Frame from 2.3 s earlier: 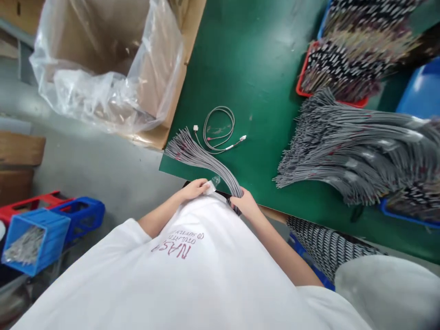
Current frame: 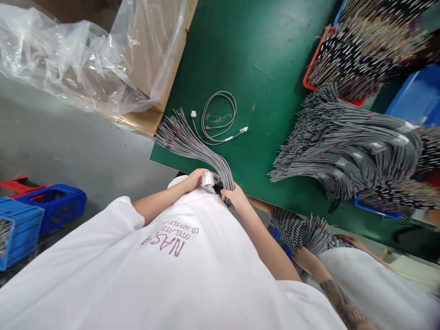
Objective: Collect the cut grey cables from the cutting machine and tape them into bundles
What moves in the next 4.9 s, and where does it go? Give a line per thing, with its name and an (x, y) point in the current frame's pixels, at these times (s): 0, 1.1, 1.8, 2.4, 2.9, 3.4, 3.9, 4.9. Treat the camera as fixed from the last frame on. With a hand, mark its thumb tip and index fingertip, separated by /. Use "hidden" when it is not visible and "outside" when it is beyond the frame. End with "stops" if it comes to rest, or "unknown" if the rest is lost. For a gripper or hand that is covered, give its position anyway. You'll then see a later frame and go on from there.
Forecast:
bundle of grey cables: (214, 160) (221, 166) (220, 161) (219, 168) (221, 163) (220, 160) (216, 158) (215, 159)
small roll of clear tape: (207, 180) (233, 167) (209, 176) (237, 177) (234, 166) (224, 170) (217, 173) (197, 187)
left hand: (208, 175)/(214, 177) (230, 164)/(226, 164) (218, 182)/(212, 171) (244, 178)/(241, 170) (231, 167)/(228, 162) unknown

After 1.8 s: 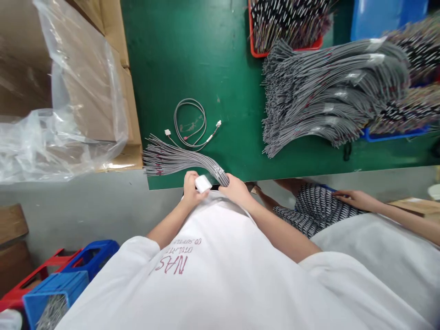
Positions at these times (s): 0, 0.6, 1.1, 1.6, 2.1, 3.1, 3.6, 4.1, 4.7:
bundle of grey cables: (209, 164) (211, 171) (210, 166) (209, 163) (204, 163) (204, 164) (213, 173) (224, 178) (212, 163)
small roll of clear tape: (202, 183) (230, 171) (220, 164) (216, 170) (214, 175) (200, 196) (229, 166) (226, 167) (223, 169)
left hand: (214, 185)/(205, 176) (238, 169)/(233, 162) (219, 166)/(216, 162) unknown

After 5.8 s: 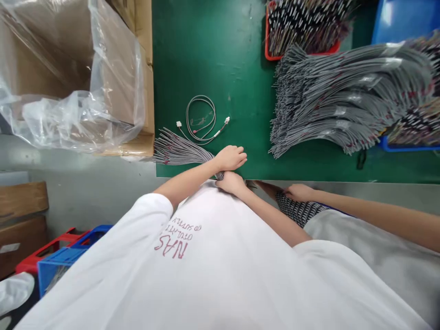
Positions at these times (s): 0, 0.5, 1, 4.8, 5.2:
bundle of grey cables: (208, 159) (216, 162) (213, 157) hidden outside
small roll of clear tape: hidden hidden (223, 164) (249, 132) (249, 132)
left hand: (246, 160)/(243, 160) (235, 167)/(235, 162) (208, 174)/(207, 167) unknown
right hand: (230, 184)/(230, 182) (217, 175)/(227, 169) (222, 176)/(229, 160) unknown

